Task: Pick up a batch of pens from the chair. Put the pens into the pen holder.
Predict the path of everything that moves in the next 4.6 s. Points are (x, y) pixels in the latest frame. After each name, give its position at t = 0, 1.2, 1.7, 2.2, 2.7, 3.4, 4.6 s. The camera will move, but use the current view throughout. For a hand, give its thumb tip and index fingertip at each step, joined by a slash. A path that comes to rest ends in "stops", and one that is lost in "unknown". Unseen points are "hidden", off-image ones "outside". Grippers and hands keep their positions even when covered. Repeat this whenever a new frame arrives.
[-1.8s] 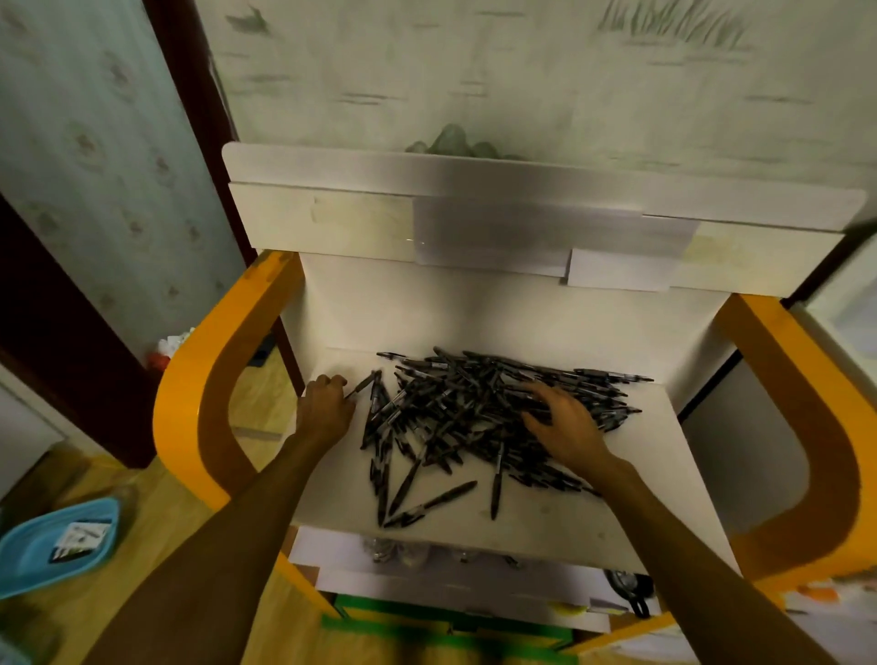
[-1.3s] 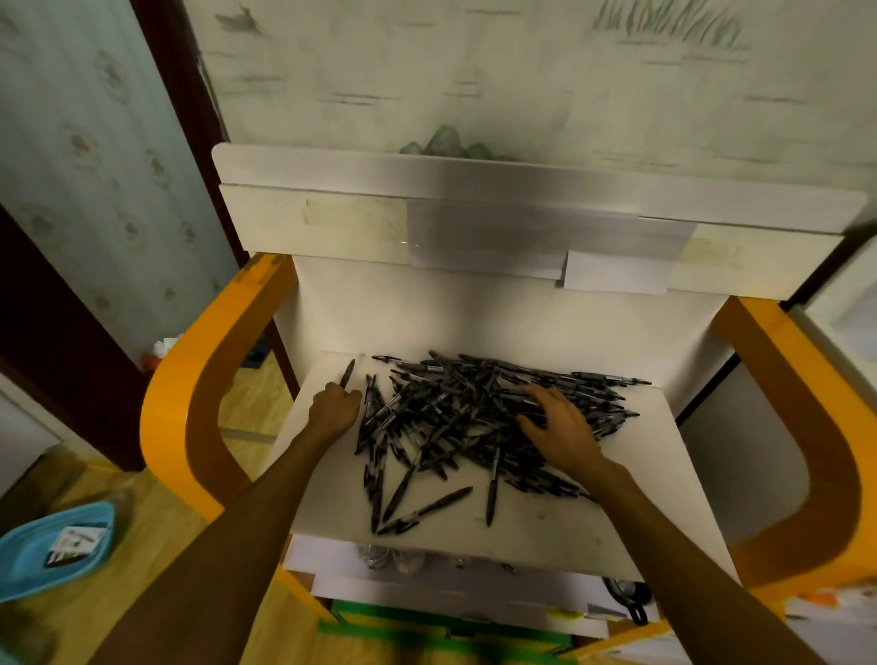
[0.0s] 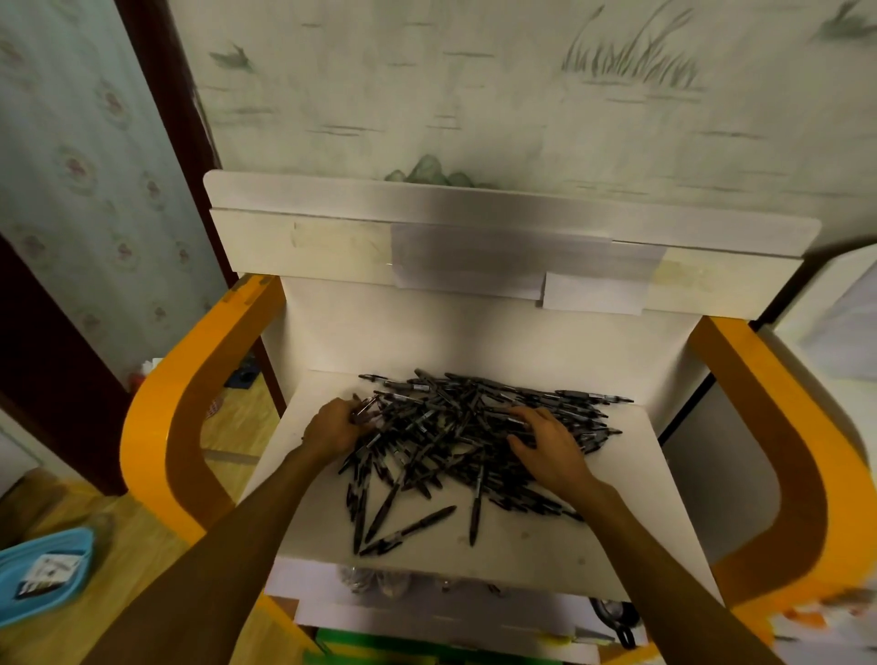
bunch of black pens: (359, 411) (341, 436) (346, 448) (342, 444) (334, 394) (338, 406) outside
left hand: (377, 421)/(366, 424) (353, 434)/(341, 453) (367, 451)/(338, 452) (364, 458)/(342, 454) (349, 406)/(346, 409) (360, 419)/(355, 423) outside
right hand: (510, 434)/(507, 405) (504, 436)/(504, 407) (489, 440)/(490, 410) (487, 447)/(490, 417) (492, 439)/(494, 413) (501, 444)/(503, 417) outside

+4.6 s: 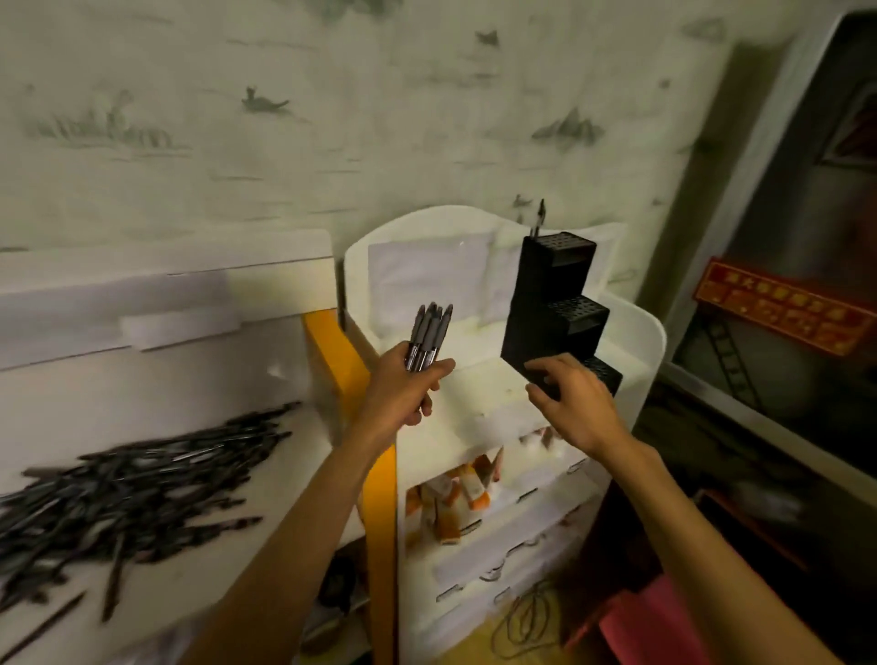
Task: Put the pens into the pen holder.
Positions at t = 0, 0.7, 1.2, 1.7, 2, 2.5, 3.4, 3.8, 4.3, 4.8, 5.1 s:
bunch of black pens: (428, 340) (541, 303) (542, 265) (543, 248) (546, 246) (541, 235) (525, 233) (532, 233) (537, 234) (546, 232) (533, 229)
black pen: hidden hidden hidden hidden hidden (566, 238) (556, 205) (557, 211) (572, 208) (585, 200) (585, 200)
left hand: (451, 361)/(436, 362) (560, 310)/(550, 323) (558, 276)/(550, 277) (560, 259)/(548, 264) (563, 258)/(555, 261) (555, 235)/(553, 246) (536, 237)/(535, 244) (542, 237)/(541, 244) (547, 242)/(546, 245) (567, 240)/(552, 238) (552, 241)/(541, 244)
right hand: (526, 385)/(526, 365) (595, 328)/(589, 314) (581, 268)/(573, 259) (564, 253)/(560, 245) (558, 258)/(556, 249) (561, 249)/(558, 236) (543, 224)/(540, 222) (544, 228)/(541, 228) (560, 215)/(559, 215) (557, 215)/(555, 219) (569, 218)/(573, 216)

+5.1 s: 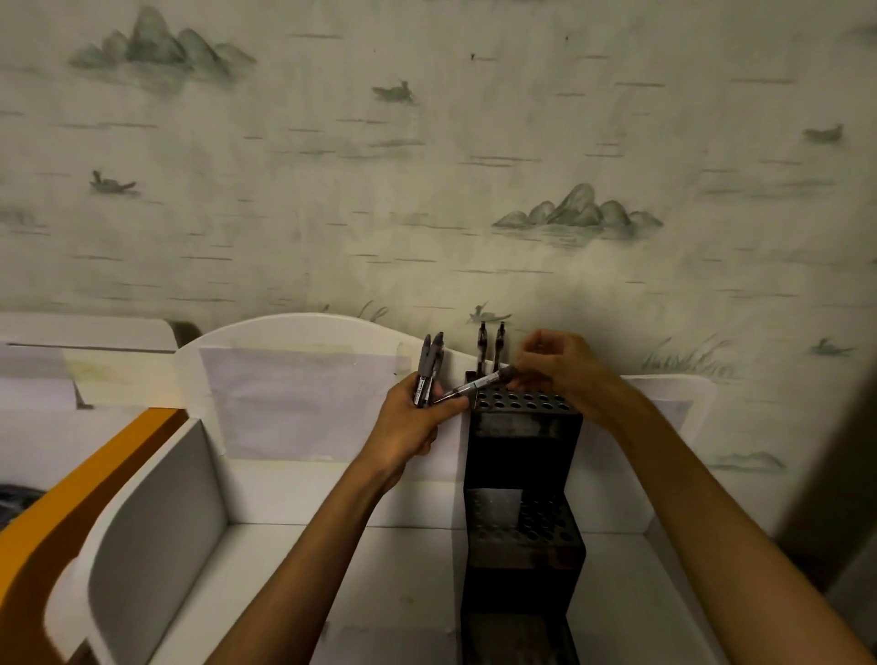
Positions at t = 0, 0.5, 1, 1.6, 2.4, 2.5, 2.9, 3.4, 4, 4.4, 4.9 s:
bunch of black pens: (429, 370) (433, 364) (430, 368) (429, 369) (455, 373) (455, 372) (445, 371) (445, 365) (443, 366) (447, 368) (467, 384)
black pen: (473, 387) (493, 376) (527, 328) (514, 348) stops
black pen: hidden hidden hidden hidden (473, 366) (473, 365) (515, 340) (541, 331) (528, 348) (529, 349) hidden
left hand: (462, 397)/(441, 396) (464, 394)/(445, 388) (452, 388)/(442, 392) (448, 394)/(441, 395) (474, 384)/(481, 384) (477, 383)/(482, 386) (458, 375)/(466, 398) (451, 372)/(462, 389) (450, 375)/(457, 394) (454, 374)/(458, 388) (476, 384)/(479, 395)
right hand: (511, 362)/(517, 360) (508, 387)/(506, 382) (521, 337)/(528, 333) (506, 371)/(510, 369) (474, 366)/(471, 365) (474, 365)/(473, 361) (528, 320)/(527, 320) (545, 313)/(551, 312) (525, 349)/(531, 345) (526, 351)/(539, 342) (483, 378)/(481, 347)

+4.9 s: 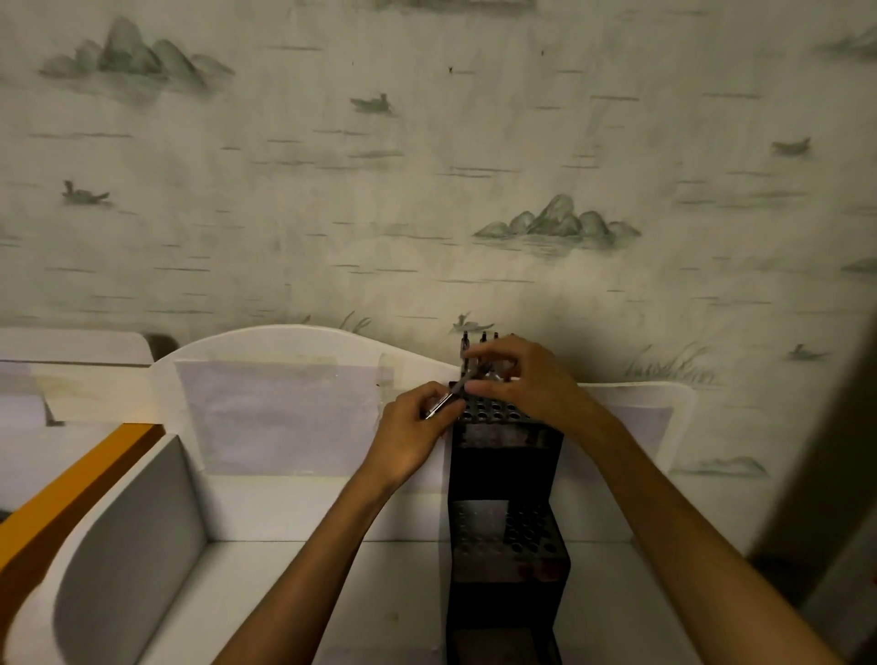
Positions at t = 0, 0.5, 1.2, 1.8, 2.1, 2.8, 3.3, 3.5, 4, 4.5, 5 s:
black pen: hidden (468, 386) (540, 331) (523, 342) (525, 354) stops
black pen: hidden hidden (444, 383) (448, 386) (450, 386) (467, 400) (479, 381) (513, 329) (559, 337) (538, 346) (538, 358)
left hand: (459, 395)/(462, 406) (458, 397)/(459, 403) (443, 389)/(446, 403) (447, 391)/(449, 404) (450, 392)/(452, 403) (471, 402)/(469, 401) (460, 397)/(455, 385) (448, 388)/(449, 382) (448, 392)/(448, 387) (446, 396)/(446, 390) (444, 404)/(446, 397)
right hand: (466, 389)/(463, 357) (458, 393)/(456, 374) (529, 344)/(537, 341) (517, 366)/(522, 363) (517, 382)/(523, 375) (480, 392)/(476, 378) (503, 383)/(488, 377) (522, 358)/(521, 351) (549, 353)/(550, 351) (533, 371)/(535, 369) (531, 390)/(536, 389)

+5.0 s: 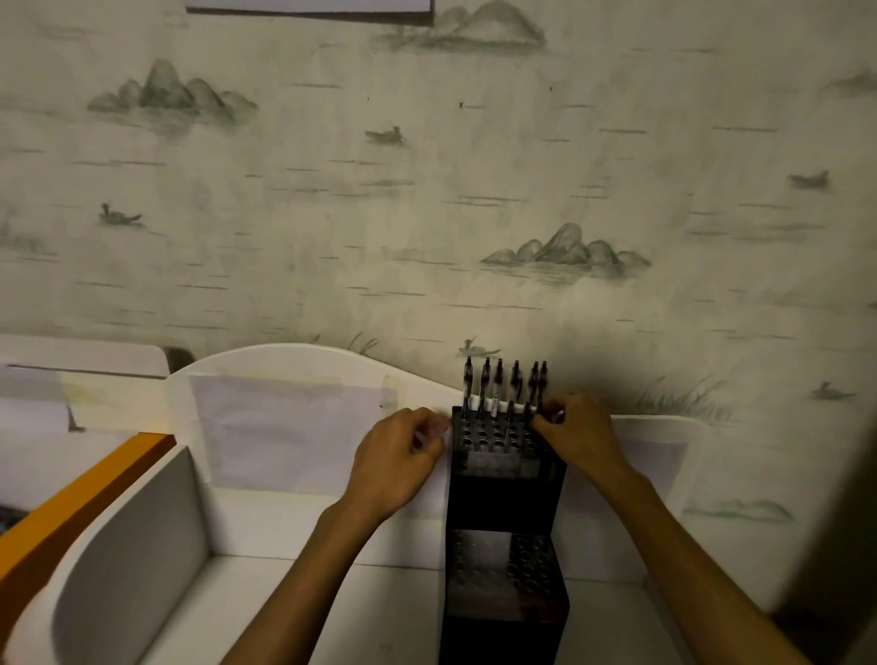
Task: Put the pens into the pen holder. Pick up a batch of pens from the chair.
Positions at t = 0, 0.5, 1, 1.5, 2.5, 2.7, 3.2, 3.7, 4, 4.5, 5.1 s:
left hand: (443, 429)/(446, 422) (426, 442)/(430, 423) (253, 478)/(259, 443) outside outside outside outside outside outside outside outside
right hand: (535, 419)/(541, 418) (523, 421)/(526, 413) (296, 476)/(302, 446) outside outside outside outside outside outside outside outside

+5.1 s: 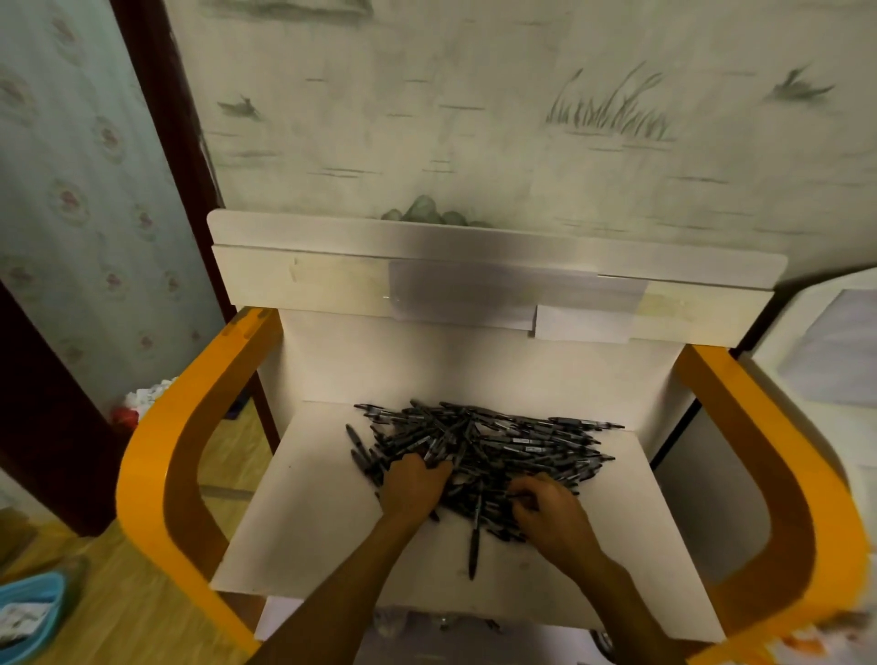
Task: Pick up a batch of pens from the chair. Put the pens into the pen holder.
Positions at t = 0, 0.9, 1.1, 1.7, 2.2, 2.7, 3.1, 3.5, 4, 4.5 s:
bunch of black pens: (436, 457) (363, 455) (349, 450) (326, 476) (356, 451) (582, 437) outside outside outside outside
left hand: (447, 460)/(435, 481) (383, 464)/(365, 481) (360, 463)/(355, 476) (351, 467)/(346, 484) (377, 455)/(374, 454) (598, 473)/(591, 483) outside outside outside outside
right hand: (515, 499)/(506, 491) (492, 487)/(483, 479) (483, 478)/(475, 470) (474, 479)/(474, 447) (502, 488)/(500, 458) (713, 537)/(711, 503) outside outside outside outside

